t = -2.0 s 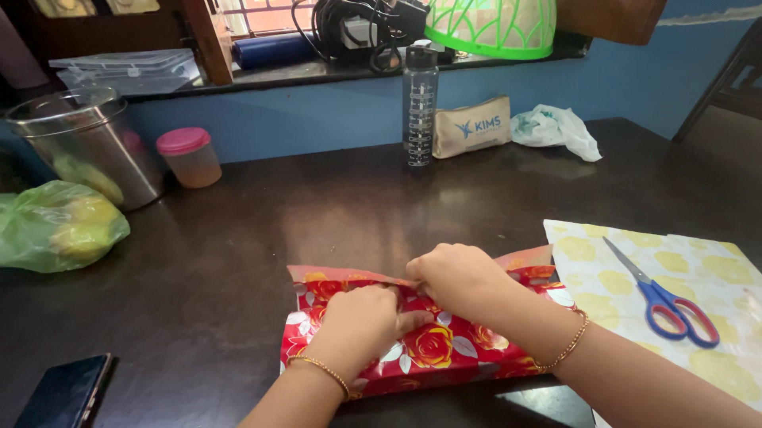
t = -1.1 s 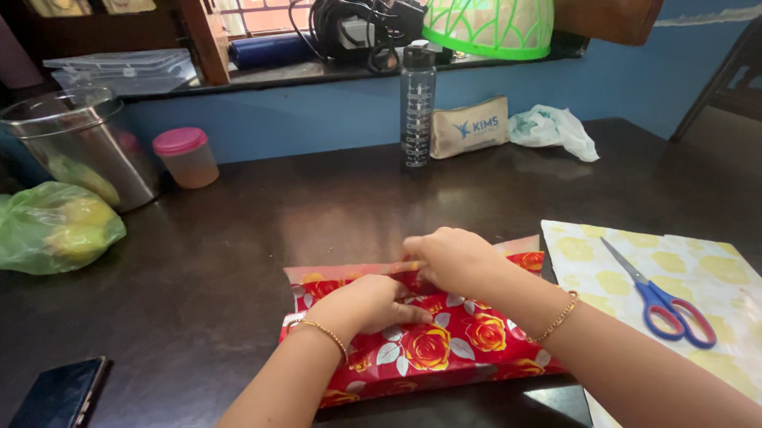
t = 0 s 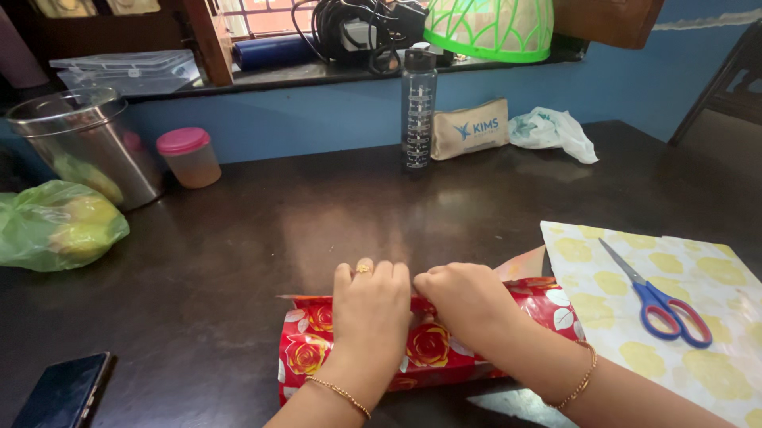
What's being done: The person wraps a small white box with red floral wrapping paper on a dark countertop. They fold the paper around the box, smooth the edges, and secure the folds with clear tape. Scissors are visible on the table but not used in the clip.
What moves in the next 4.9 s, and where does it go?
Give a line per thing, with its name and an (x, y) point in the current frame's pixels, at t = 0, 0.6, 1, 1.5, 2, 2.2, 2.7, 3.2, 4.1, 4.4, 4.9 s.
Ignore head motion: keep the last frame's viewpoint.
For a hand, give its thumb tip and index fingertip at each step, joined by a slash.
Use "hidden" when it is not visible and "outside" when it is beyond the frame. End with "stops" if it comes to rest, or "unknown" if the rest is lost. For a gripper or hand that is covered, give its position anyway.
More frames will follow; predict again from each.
left hand: (402, 307)/(396, 284) (413, 310)/(403, 318) (427, 322)/(400, 321) (408, 314)/(404, 322) (414, 319)/(411, 324) (415, 334)/(409, 336) (431, 392)/(398, 355) (427, 390)/(398, 359) (447, 341)/(423, 295) (439, 368)/(414, 312) (433, 379)/(370, 326)
right hand: (437, 298)/(433, 298) (453, 313)/(452, 310) (520, 283)/(500, 273) (567, 300)/(537, 278) (452, 310)/(431, 293) (448, 335)/(428, 306) (441, 386)/(437, 316) (440, 383)/(436, 318) (447, 371)/(439, 320) (449, 371)/(430, 320) (439, 384)/(429, 297)

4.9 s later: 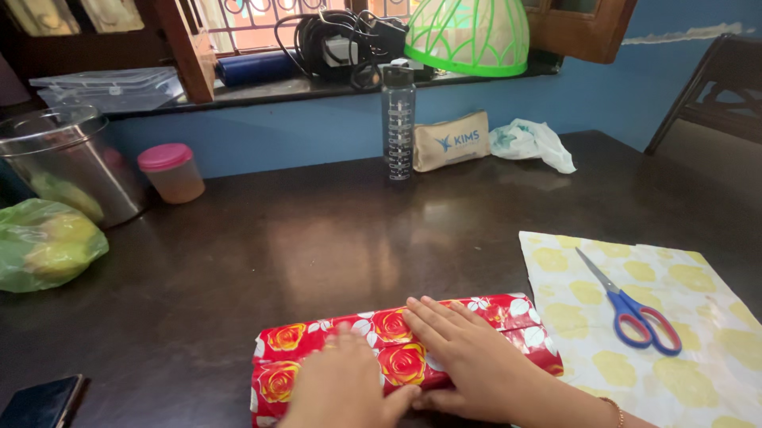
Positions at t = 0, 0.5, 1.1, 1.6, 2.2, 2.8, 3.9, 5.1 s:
red floral wrapping paper around a box: (405, 357) (407, 356) (392, 360) (254, 388) (221, 400) (294, 377) (402, 356) (408, 358)
roll of clear tape: hidden hidden hidden (625, 344) (626, 296) (628, 251) (435, 286) (430, 285)
left hand: (413, 394)/(351, 342) (404, 361)/(396, 321) (401, 363)/(394, 327) (320, 390)/(312, 357) (290, 397)/(283, 370) (269, 390)/(264, 364) (389, 383)/(391, 351) (423, 389)/(421, 358)
right hand: (419, 399)/(408, 311) (424, 390)/(409, 315) (414, 381)/(408, 333) (357, 401)/(352, 331) (527, 340)/(502, 305) (632, 222)/(621, 207) (452, 271)/(445, 260) (423, 348)/(412, 330)

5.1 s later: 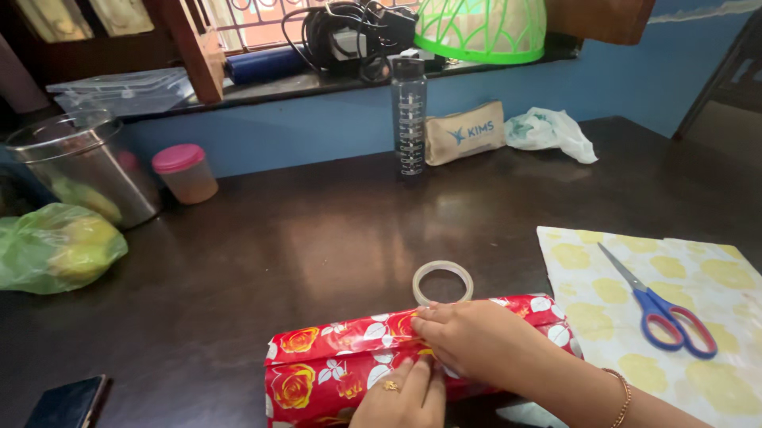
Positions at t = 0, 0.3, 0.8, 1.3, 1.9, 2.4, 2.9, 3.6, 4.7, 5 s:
red floral wrapping paper around a box: (419, 358) (418, 358) (418, 357) (419, 356) (419, 357) (417, 352) (415, 356) (414, 354) (413, 345) (414, 342)
left hand: (435, 390)/(432, 358) (451, 418)/(428, 355) (450, 416)/(410, 327) (382, 400)/(324, 374) (425, 388)/(409, 331) (425, 395)/(406, 338) (423, 394)/(405, 342) (390, 388)/(387, 320) (427, 386)/(410, 317) (411, 376)/(410, 319)
right hand: (434, 349)/(423, 330) (445, 340)/(443, 331) (439, 343)/(431, 328) (441, 351)/(428, 329) (438, 360)/(432, 344) (446, 382)/(447, 361) (443, 390)/(459, 303) (401, 401)/(400, 310) (420, 375)/(422, 305) (416, 376)/(421, 303)

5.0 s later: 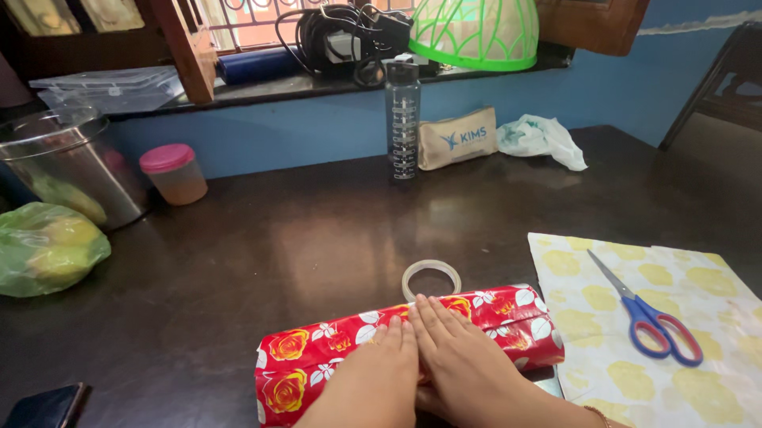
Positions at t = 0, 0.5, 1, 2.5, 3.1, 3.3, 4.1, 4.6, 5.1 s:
left hand: (405, 385)/(405, 327) (398, 381)/(394, 352) (422, 399)/(411, 355) (447, 423)/(417, 345) (446, 412)/(418, 336) (446, 422)/(420, 337) (434, 423)/(413, 328) outside/(406, 335) (379, 421)/(346, 334)
right hand: (410, 385)/(416, 312) (419, 393)/(412, 296) (424, 322)/(413, 312) (429, 313)/(418, 311) (441, 325)/(430, 320) (428, 284)/(410, 276) (419, 279)/(407, 260) (412, 308)/(425, 320) (407, 317)/(418, 321)

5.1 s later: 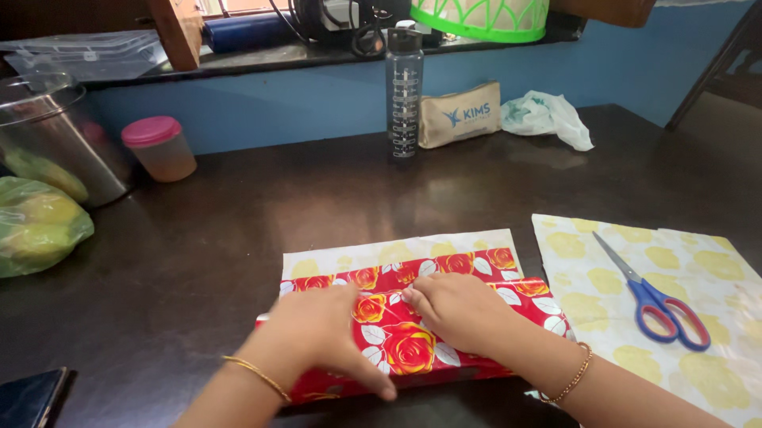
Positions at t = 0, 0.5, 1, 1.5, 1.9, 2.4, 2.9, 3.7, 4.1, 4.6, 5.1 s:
left hand: (380, 398)/(346, 311) (349, 261)/(336, 253) (398, 255)/(391, 226) (391, 248)/(390, 240) (398, 260)/(388, 252) (376, 271)/(374, 264) (408, 247)/(399, 238) (379, 301)/(375, 277) (400, 403)/(373, 345) (399, 398)/(375, 323) (401, 397)/(380, 318)
right hand: (409, 294)/(419, 299) (408, 294)/(421, 302) (407, 303)/(399, 294) (374, 300)/(408, 310) (374, 302)/(408, 315) (379, 303)/(403, 308) (373, 306)/(412, 314) (374, 318)/(404, 310) (388, 313)/(407, 306) (478, 261)/(504, 272) (535, 265)/(534, 253)

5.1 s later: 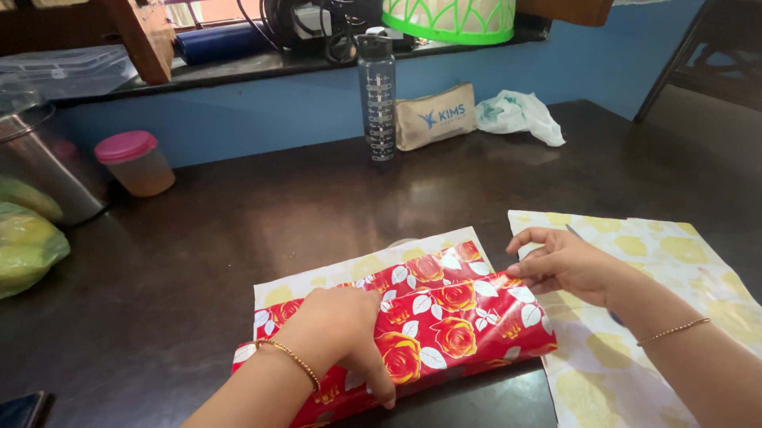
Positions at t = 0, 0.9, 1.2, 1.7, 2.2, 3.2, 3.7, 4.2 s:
left hand: (381, 405)/(360, 326) (383, 410)/(364, 325) (385, 407)/(360, 333) (303, 414)/(294, 335) outside/(239, 422) (300, 276)/(311, 269) (387, 404)/(367, 299) (390, 403)/(367, 322)
right hand: (511, 264)/(510, 252) (556, 318)/(533, 243) (424, 321)/(398, 272) (370, 343)/(379, 289) (370, 347)/(379, 291) (368, 348)/(379, 295) (376, 346)/(390, 309) (379, 275)/(365, 241)

